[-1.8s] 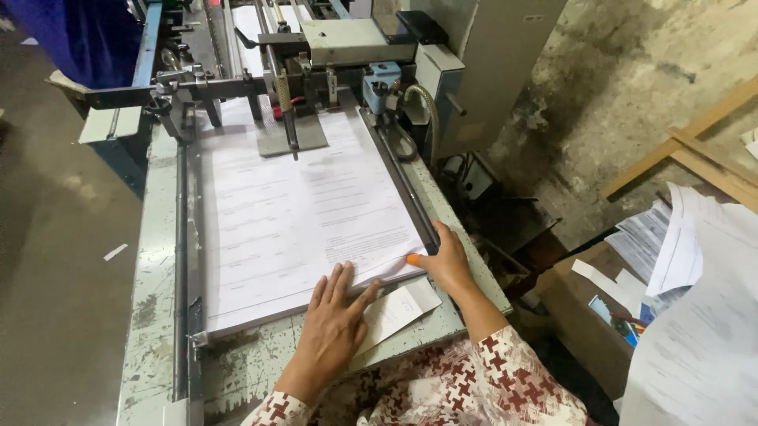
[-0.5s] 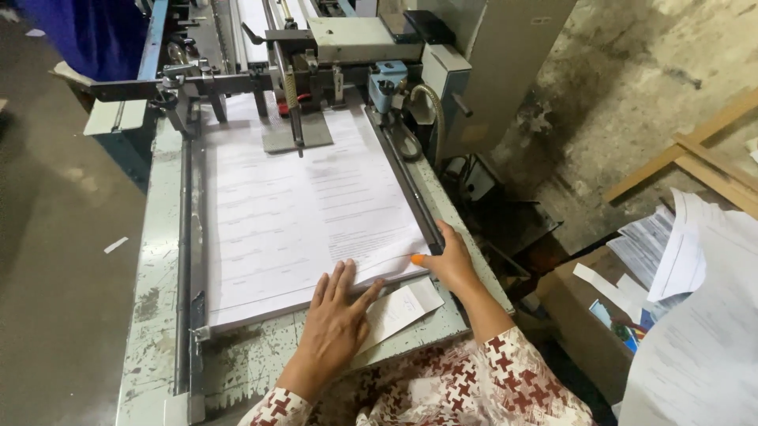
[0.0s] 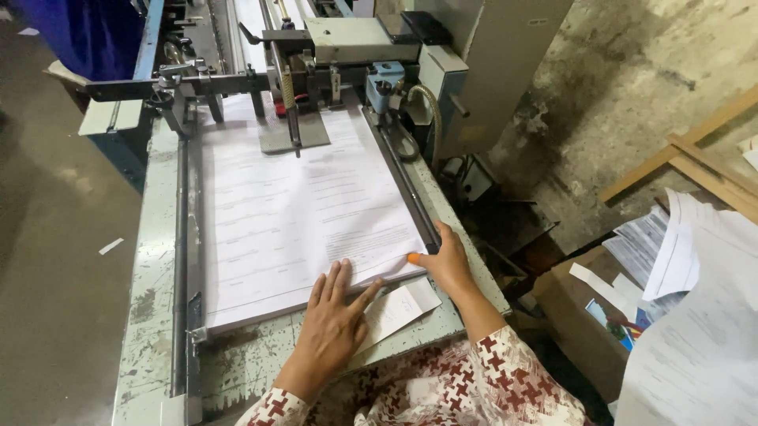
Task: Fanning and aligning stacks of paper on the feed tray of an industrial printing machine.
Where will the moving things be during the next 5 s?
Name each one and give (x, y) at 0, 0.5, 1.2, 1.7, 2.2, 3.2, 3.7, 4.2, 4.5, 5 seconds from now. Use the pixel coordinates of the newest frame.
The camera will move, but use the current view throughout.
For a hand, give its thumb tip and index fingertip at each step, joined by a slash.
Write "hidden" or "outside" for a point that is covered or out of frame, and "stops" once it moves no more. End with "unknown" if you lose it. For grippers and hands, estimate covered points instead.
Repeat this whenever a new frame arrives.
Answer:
right hand: (410, 254)/(438, 220) (415, 261)/(438, 220) (425, 248)/(417, 212) (426, 263)/(368, 220) (418, 251)/(369, 227) (416, 247)/(376, 229) (424, 253)/(368, 227) (427, 259)/(372, 226) (418, 251)/(370, 224) (425, 252)/(367, 224)

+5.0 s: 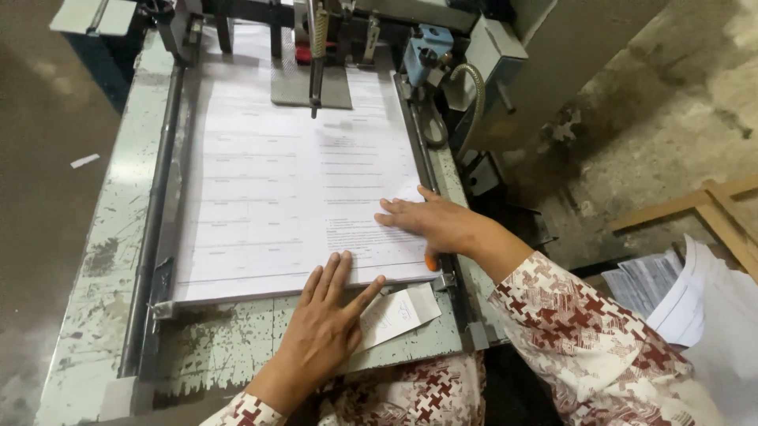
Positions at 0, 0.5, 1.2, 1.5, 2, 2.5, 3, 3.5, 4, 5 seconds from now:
stack of printed white paper sheets: (308, 174) (309, 172) (309, 173) (308, 172) (309, 174) (308, 172) (310, 175) (305, 181) (321, 182) (327, 188)
left hand: (361, 321)/(382, 276) (362, 321)/(381, 277) (359, 321)/(382, 277) (365, 321)/(383, 275) (361, 323)/(384, 276) (361, 321)/(384, 275) (369, 323)/(383, 277) (397, 284)/(393, 238) (389, 239)/(375, 234) (375, 285)/(404, 271)
right hand: (436, 260)/(377, 214) (438, 254)/(383, 211) (440, 256)/(379, 208) (434, 255)/(380, 212) (407, 234)/(384, 201) (438, 265)/(381, 211) (430, 253)/(393, 205) (458, 319)/(474, 263) (475, 324)/(490, 274) (455, 322)/(478, 279)

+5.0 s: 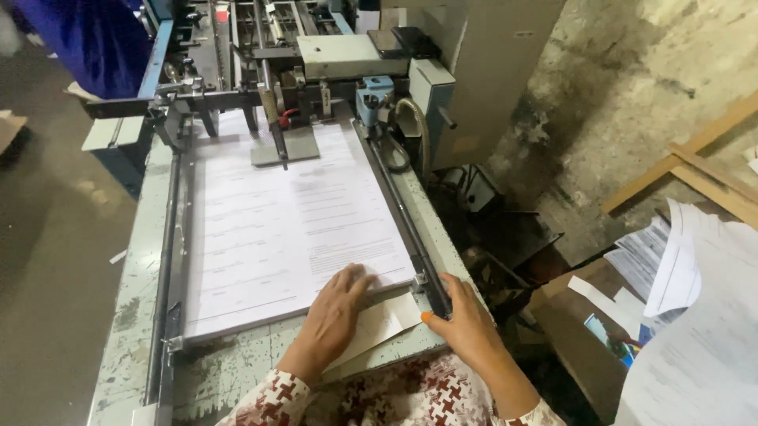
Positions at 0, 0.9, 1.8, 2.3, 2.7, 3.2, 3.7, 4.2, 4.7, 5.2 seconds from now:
left hand: (347, 294)/(372, 278) (324, 326)/(318, 285) (328, 336)/(326, 294) (328, 335)/(319, 289) (328, 335)/(322, 290) (327, 334)/(320, 289) (328, 335)/(327, 294) (330, 336)/(320, 290) (329, 337)/(330, 296) (330, 337)/(325, 292)
right hand: (424, 314)/(441, 273) (408, 267)/(357, 241) (404, 268)/(354, 239) (408, 269)/(354, 238) (413, 273)/(353, 233) (411, 270)/(355, 236) (408, 263)/(360, 239) (407, 264)/(360, 240) (409, 266)/(361, 238) (410, 272)/(358, 238)

